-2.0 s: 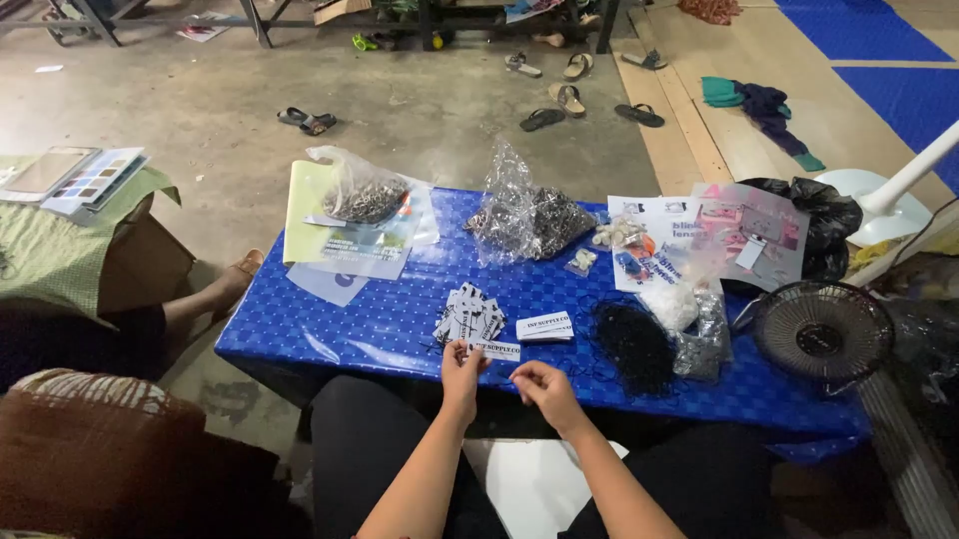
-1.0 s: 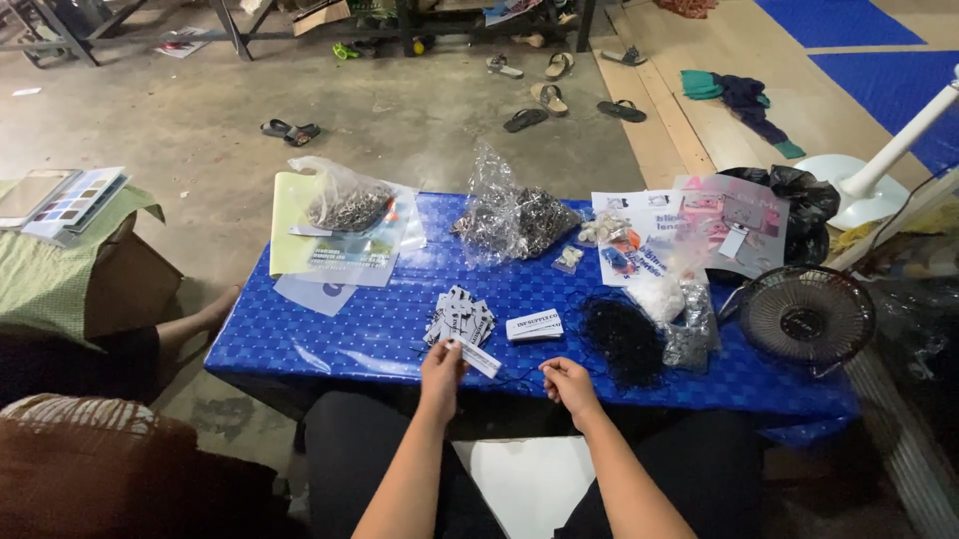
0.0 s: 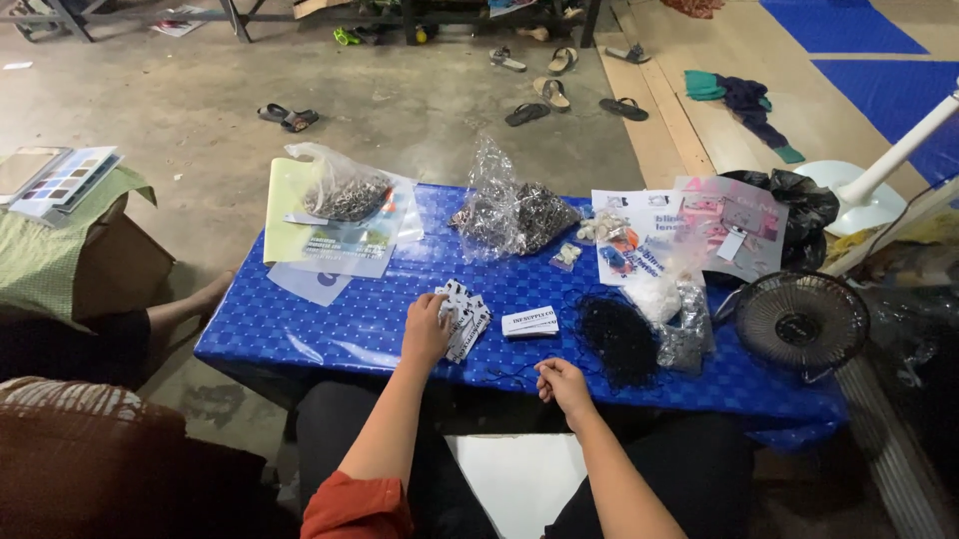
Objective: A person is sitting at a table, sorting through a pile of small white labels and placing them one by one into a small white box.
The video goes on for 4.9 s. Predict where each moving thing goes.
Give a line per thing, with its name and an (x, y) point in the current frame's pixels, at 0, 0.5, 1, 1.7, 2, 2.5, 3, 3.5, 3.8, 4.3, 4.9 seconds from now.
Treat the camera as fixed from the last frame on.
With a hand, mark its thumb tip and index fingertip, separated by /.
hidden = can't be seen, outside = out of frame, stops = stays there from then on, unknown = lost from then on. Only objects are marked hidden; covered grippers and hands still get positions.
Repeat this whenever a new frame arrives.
left hand: (447, 317)/(446, 299) (492, 373)/(496, 364) (485, 368)/(492, 372) (452, 344)/(455, 342) (445, 340)/(446, 339) (460, 344)/(461, 342) (506, 377)/(505, 372) (512, 385)/(509, 378) (520, 392)/(513, 387) (509, 327)/(506, 308) (510, 327)/(509, 315)
right hand: (542, 368)/(535, 367) (534, 372)/(526, 369) (508, 390)/(500, 365) (505, 390)/(505, 362) (512, 386)/(512, 360) (539, 367)/(541, 348) (533, 374)/(521, 366) (519, 365)/(508, 377) (558, 346)/(546, 349) (585, 340)/(573, 342) (579, 342)/(568, 344)

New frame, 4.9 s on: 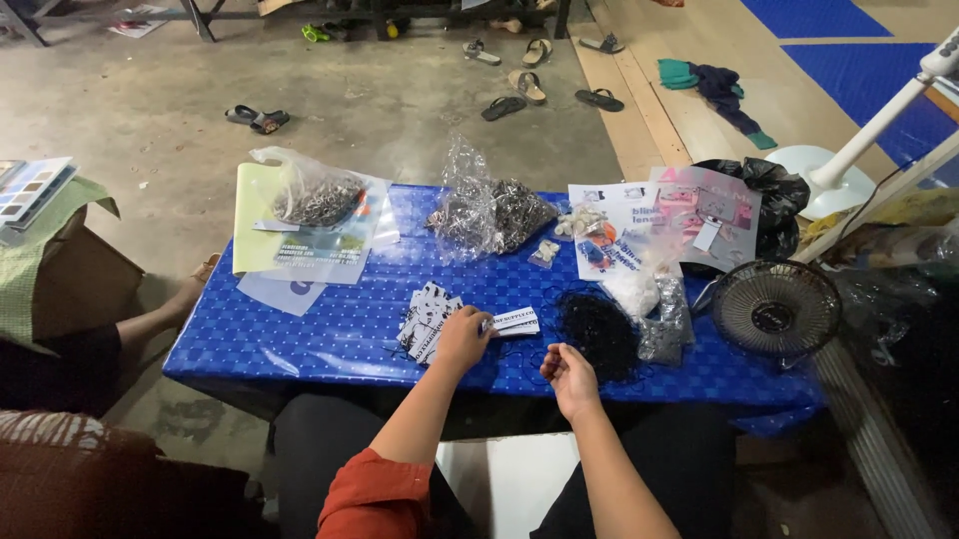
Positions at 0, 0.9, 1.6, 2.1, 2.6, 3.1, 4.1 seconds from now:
white printed label: (512, 320) (512, 323) (507, 313) (503, 315) (490, 306) (508, 340) (498, 328)
left hand: (491, 332)/(490, 319) (491, 338)/(492, 319) (489, 329)/(488, 310) (486, 328)/(483, 312) (481, 321)/(480, 306) (493, 351)/(502, 335) (477, 330)/(488, 319)

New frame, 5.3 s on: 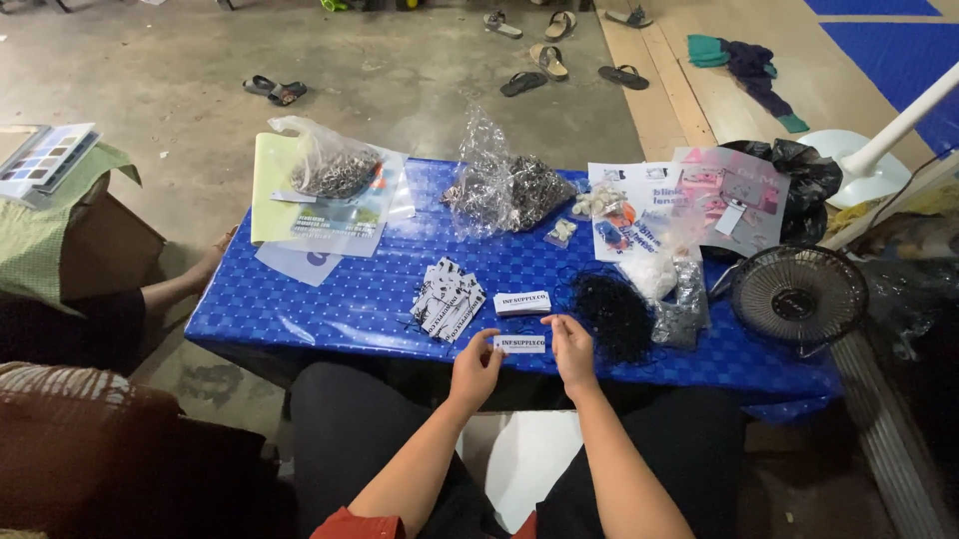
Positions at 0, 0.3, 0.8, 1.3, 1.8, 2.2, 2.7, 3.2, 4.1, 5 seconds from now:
white printed label: (520, 344) (514, 351) (507, 351) (518, 347) (514, 351) (516, 355) (510, 376) (506, 379) (505, 379) (492, 352)
left hand: (496, 353)/(500, 336) (501, 358)/(504, 342) (504, 360)/(506, 344) (504, 359)/(506, 340) (505, 359)/(508, 342) (490, 352)/(492, 341) (497, 351)/(503, 347) (500, 352)/(508, 346) (505, 348)/(512, 352) (513, 353)/(512, 357)
right hand: (556, 319)/(543, 322) (529, 337)/(519, 339) (514, 351)/(515, 359) (514, 352)/(515, 355) (518, 350)/(515, 350) (554, 329)/(547, 328) (513, 354)/(516, 362) (510, 360)/(514, 369) (510, 351)/(508, 355) (522, 342)/(528, 340)

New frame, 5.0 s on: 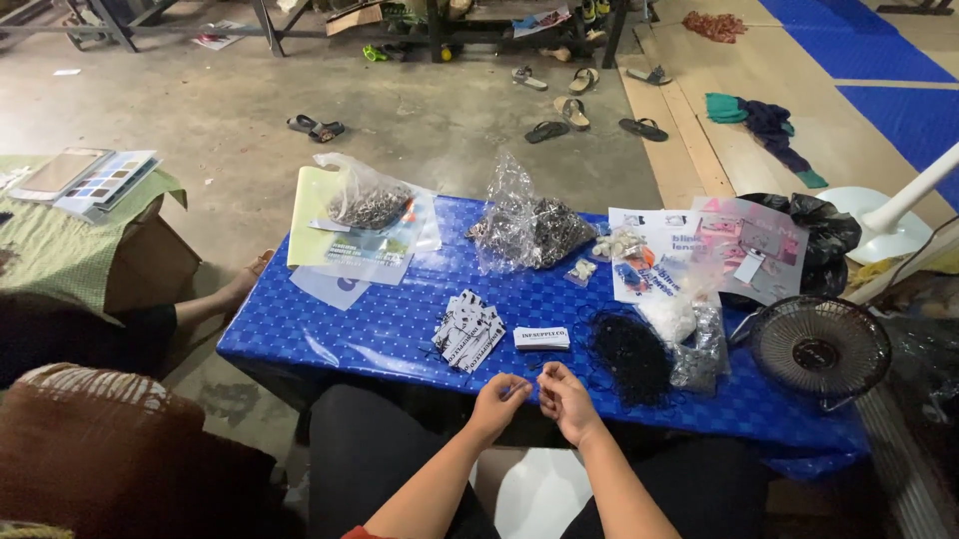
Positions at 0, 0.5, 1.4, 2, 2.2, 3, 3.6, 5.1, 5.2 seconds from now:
white printed label: (510, 385) (503, 370) (501, 375) (517, 386) (521, 386) (505, 381) (479, 360) (515, 374) (519, 370)
left hand: (530, 387)/(529, 391) (508, 363)/(514, 374) (501, 363)/(509, 373) (517, 372)/(506, 397) (519, 374)/(510, 399) (508, 372)/(503, 375) (470, 357)/(464, 346) (511, 373)/(505, 356) (517, 381)/(508, 361)
right hand: (539, 377)/(545, 374) (566, 366)/(571, 365) (585, 361)/(596, 336) (525, 385)/(519, 373) (521, 392)/(518, 381) (537, 380)/(530, 388) (534, 380)/(531, 383) (518, 394)/(517, 384) (521, 391)/(520, 381)

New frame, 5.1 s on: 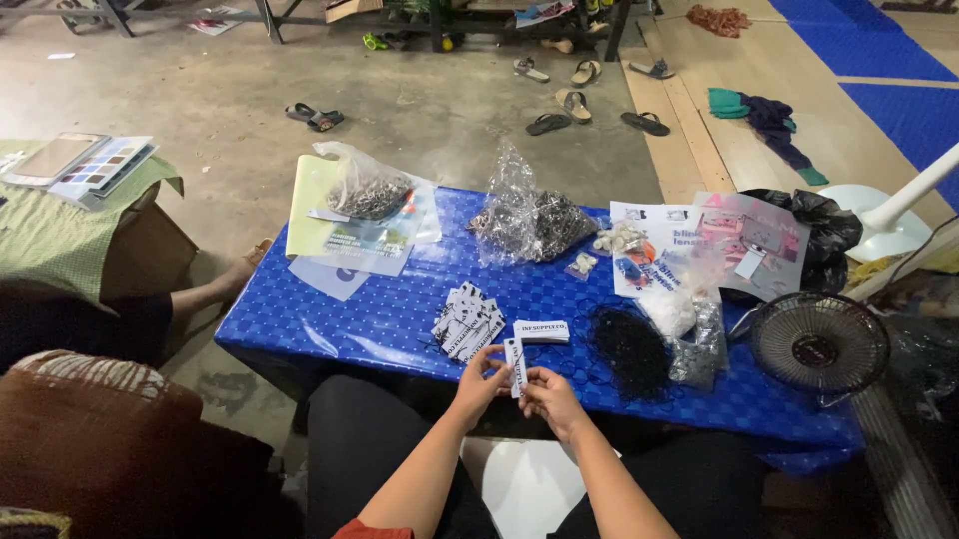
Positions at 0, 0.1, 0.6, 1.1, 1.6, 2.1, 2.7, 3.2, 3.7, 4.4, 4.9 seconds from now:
white printed label: (515, 367) (519, 363) (489, 337) (461, 321) stops
left hand: (511, 366)/(505, 349) (517, 373)/(508, 354) (488, 354)/(484, 346) (462, 345)/(458, 325) (519, 406)/(531, 394) (513, 414)/(537, 378) (514, 386)/(509, 385) (502, 370)/(499, 366) (497, 366)/(496, 363) (502, 370)/(501, 367) (517, 385)/(515, 383)
right hand: (519, 387)/(517, 377) (522, 384)/(520, 373) (532, 375)/(528, 367) (536, 372)/(531, 367) (581, 370)/(576, 364) (542, 385)/(544, 387) (535, 380)/(538, 384) (579, 372)/(579, 374) (599, 368)/(601, 349) (588, 369)/(587, 351) (534, 368)/(525, 362)

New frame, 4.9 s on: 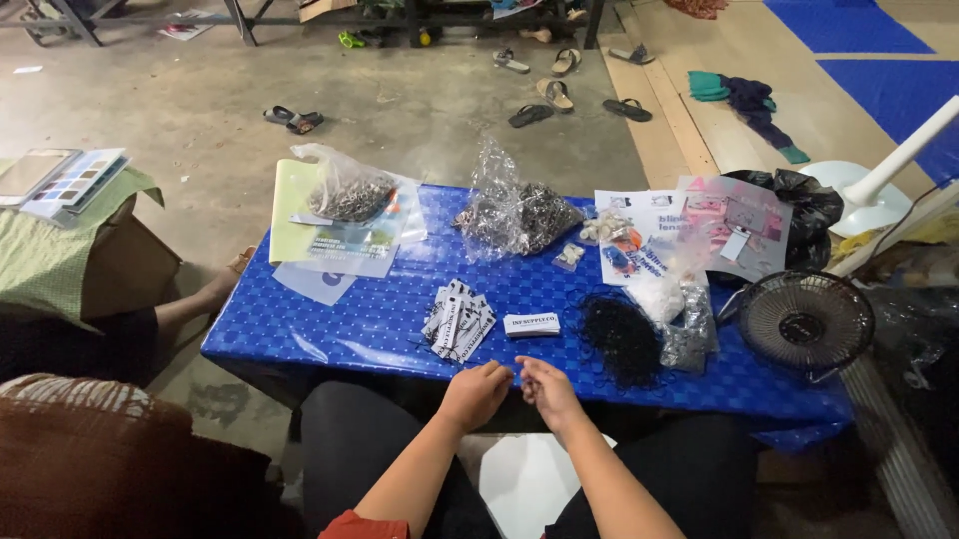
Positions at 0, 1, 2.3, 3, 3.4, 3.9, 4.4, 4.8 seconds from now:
white printed label: (532, 323) (532, 323) (532, 323) (539, 317) (523, 309) (516, 377) (511, 398) (513, 408)
left hand: (509, 381)/(507, 379) (520, 381)/(518, 382) (504, 329)/(509, 325) (522, 327)/(519, 305) (503, 317)/(504, 304) (505, 359)/(511, 347) (508, 372)/(515, 369) (517, 375)/(523, 375)
right hand: (525, 363)/(516, 357) (567, 345)/(561, 344) (563, 352)/(556, 354) (564, 354)/(557, 355) (565, 355)/(557, 356) (565, 352)/(553, 361) (525, 373)/(530, 390) (522, 378)/(524, 396)

